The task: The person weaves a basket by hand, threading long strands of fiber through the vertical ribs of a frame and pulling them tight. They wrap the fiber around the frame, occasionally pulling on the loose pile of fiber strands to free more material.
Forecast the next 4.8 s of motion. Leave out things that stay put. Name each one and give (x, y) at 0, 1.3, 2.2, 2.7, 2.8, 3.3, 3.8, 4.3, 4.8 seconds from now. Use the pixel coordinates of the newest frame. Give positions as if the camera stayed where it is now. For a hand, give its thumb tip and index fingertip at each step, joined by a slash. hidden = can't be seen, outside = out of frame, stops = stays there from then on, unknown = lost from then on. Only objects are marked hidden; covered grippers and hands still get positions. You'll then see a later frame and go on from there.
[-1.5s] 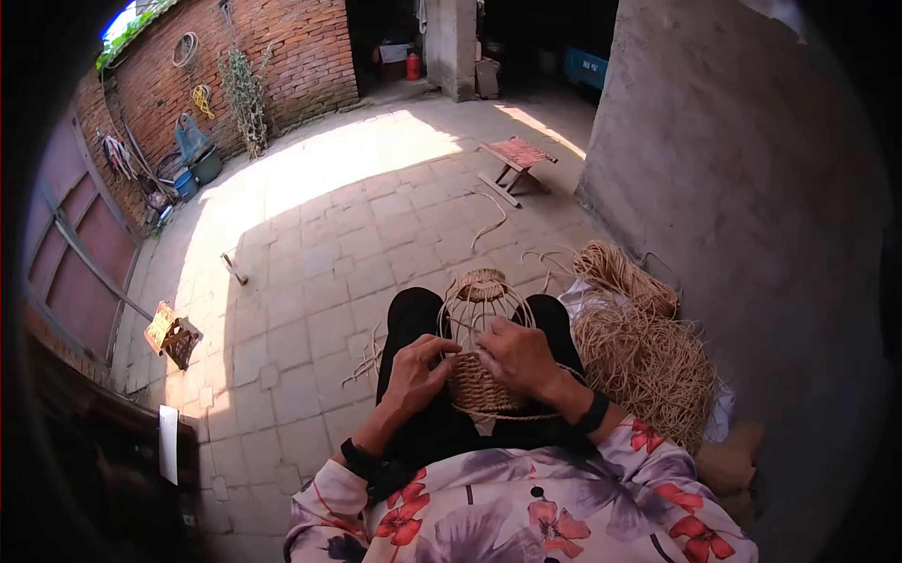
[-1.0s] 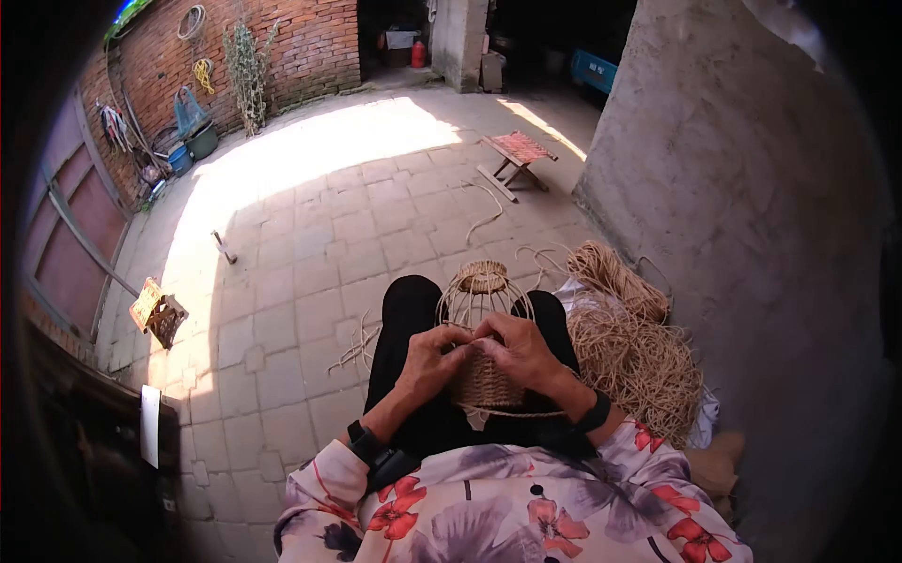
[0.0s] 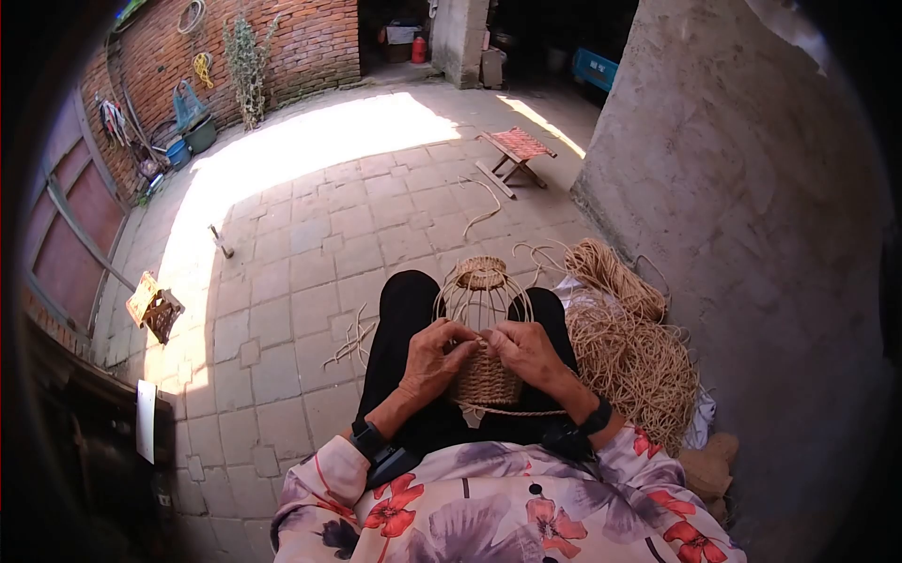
left hand: (473, 346)/(469, 340) (468, 348)/(465, 345) (446, 329)/(449, 328) (456, 337)/(459, 337) (457, 338)/(460, 338) (460, 337)/(461, 339) (464, 336)/(465, 331) stops
right hand: (486, 333)/(493, 344) (482, 342)/(484, 335) (492, 324)/(488, 320) (476, 337)/(475, 335) (476, 336)/(474, 332) (478, 339)/(474, 336) (477, 339)/(477, 329) stops

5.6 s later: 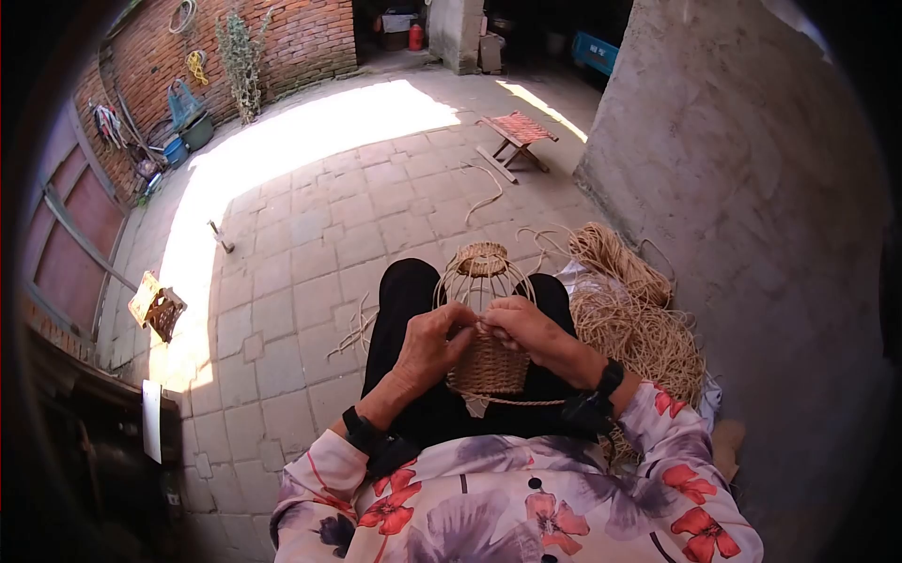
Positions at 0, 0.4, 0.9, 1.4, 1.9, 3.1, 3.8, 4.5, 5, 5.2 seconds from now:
left hand: (471, 331)/(470, 324) (469, 323)/(466, 317) (466, 341)/(464, 332) (465, 334)/(466, 328) (470, 337)/(466, 331) (475, 338)/(474, 327) (467, 326)/(465, 318) (472, 330)/(467, 324) (469, 314)/(476, 305) (472, 321)/(482, 315)
right hand: (485, 317)/(487, 333) (488, 338)/(490, 324) (491, 329)/(486, 320) (483, 334)/(483, 331) (484, 334)/(486, 329) (493, 324)/(490, 319) (491, 336)/(492, 328) (507, 330)/(499, 315) (538, 332)/(542, 326) (536, 332)/(540, 327)

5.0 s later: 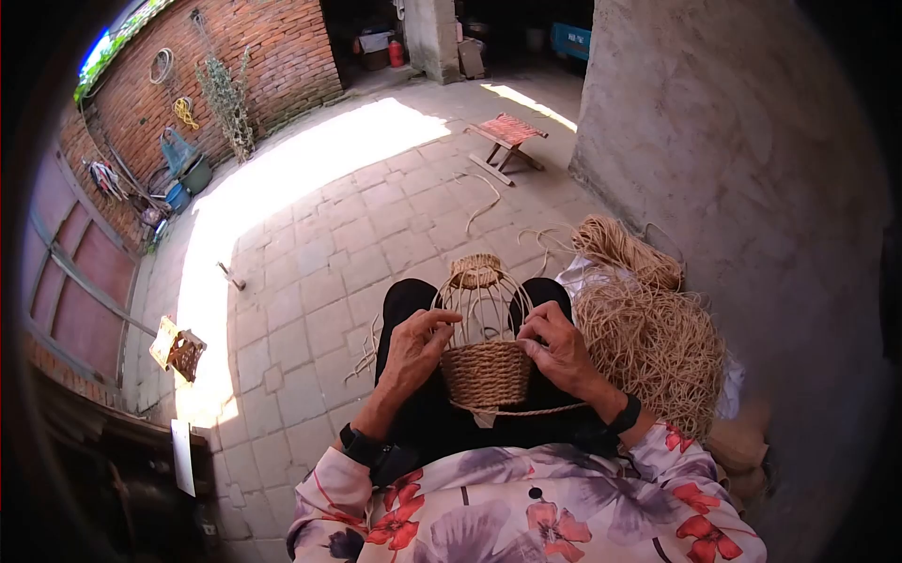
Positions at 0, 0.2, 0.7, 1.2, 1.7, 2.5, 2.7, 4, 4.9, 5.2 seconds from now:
partly woven basket with wire ribs: (482, 334) (483, 333) (483, 334) (478, 336) (474, 336) (473, 336) (476, 337) (486, 340) (501, 339) (499, 341)
long tan fiber strand: (536, 412) (536, 411) (536, 412) (526, 413) (525, 413) (541, 354) (549, 356) (531, 416) (545, 351) (562, 353)
left hand: (454, 332)/(461, 322) (458, 338)/(469, 331) (482, 347)/(486, 351) (467, 346)/(483, 349) (468, 349)/(483, 354) (462, 353)/(484, 347) (465, 357)/(485, 350) (477, 374)/(481, 365) (478, 343)/(486, 335) (466, 341)/(477, 342)
right hand: (526, 342)/(529, 335) (525, 342)/(528, 336) (523, 345)/(526, 339) (516, 363)/(491, 354) (487, 373)/(480, 365) (476, 369)/(474, 364) (483, 366)/(480, 360) (521, 346)/(519, 350) (554, 357)/(557, 348) (577, 355)/(578, 357)

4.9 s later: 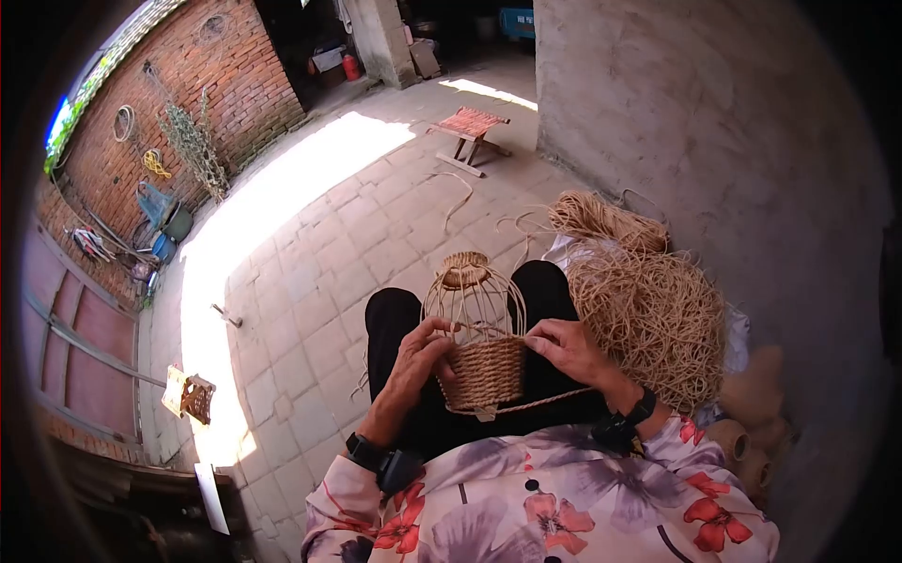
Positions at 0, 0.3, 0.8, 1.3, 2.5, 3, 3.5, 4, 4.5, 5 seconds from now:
partly woven basket with wire ribs: (475, 334) (472, 336) (478, 334) (476, 333) (479, 329) (484, 331) (466, 284) (466, 315) (463, 328) (460, 329)
long tan fiber strand: (521, 338) (540, 337) (542, 331) (539, 333) (546, 324) (565, 330) (556, 247) (548, 307) (550, 306) (523, 277)
left hand: (451, 342)/(459, 332) (440, 342)/(452, 340) (480, 337)/(484, 323) (454, 336)/(453, 332) (480, 331)/(482, 326) (490, 336)/(489, 339) (452, 305)/(459, 304) (465, 343)/(471, 340) (465, 356)/(467, 355) (461, 353)/(460, 349)
right hand: (531, 343)/(535, 333) (557, 336)/(559, 339) (550, 343)/(546, 347) (544, 323)/(535, 333) (578, 307)/(564, 295) (586, 300)/(588, 298) (539, 309)/(540, 294) (539, 303)/(545, 293) (505, 318)/(500, 314) (464, 333)/(465, 316)

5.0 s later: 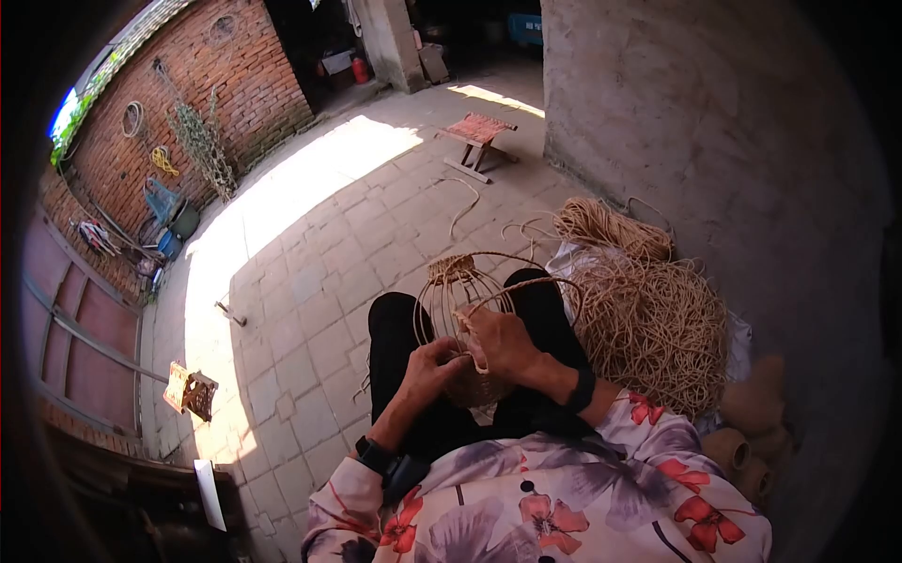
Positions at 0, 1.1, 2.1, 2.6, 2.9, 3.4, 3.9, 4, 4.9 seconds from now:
long tan fiber strand: (527, 283) (548, 309) (551, 332) (552, 336) (527, 312) (499, 263) (534, 322) (537, 319) (528, 327)
left hand: (464, 357)/(463, 352) (473, 342)/(481, 330) (456, 342)/(457, 328) (489, 347)/(494, 328) (465, 341)/(462, 342) (473, 339)/(455, 344) stops
right hand: (467, 337)/(469, 320) (512, 304)/(511, 303) (580, 313)/(571, 324) (585, 318)/(578, 323) (551, 293)/(547, 293) (476, 302)/(479, 297) (548, 324)/(540, 313) (560, 322)/(555, 316) (518, 316)/(527, 295)

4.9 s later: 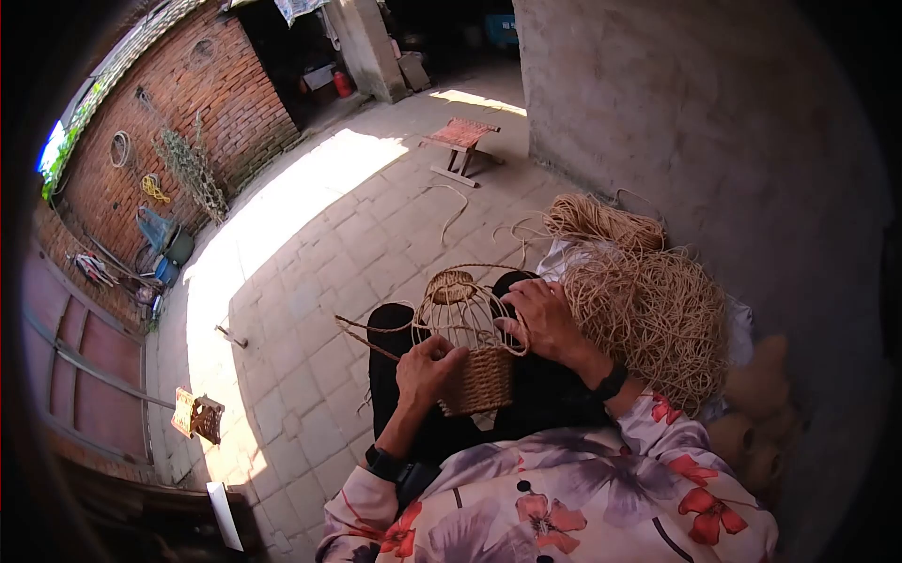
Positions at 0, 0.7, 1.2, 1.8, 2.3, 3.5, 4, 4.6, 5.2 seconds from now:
partly woven basket with wire ribs: (462, 343) (461, 345) (442, 349) (437, 356) (447, 354) (449, 348) (453, 348) (455, 347) (464, 343)
long tan fiber strand: (517, 331) (519, 328) (528, 345) (411, 329) (386, 279) (437, 351) (385, 324) (399, 342) (475, 309)
left hand: (462, 351)/(449, 356) (460, 352)/(447, 358) (387, 364)/(379, 357) (379, 359)/(388, 347) (413, 359)/(415, 354) (389, 313)/(388, 308) (341, 307)/(335, 300) (362, 360)/(358, 359) (459, 353)/(452, 354)
right hand: (505, 321)/(514, 299) (546, 331)/(553, 328) (622, 350)/(637, 357) (416, 355)/(414, 351) (401, 315)/(401, 319) (479, 358)/(467, 349) (488, 355)/(475, 341) (488, 338)/(487, 341) (488, 286)/(484, 288)

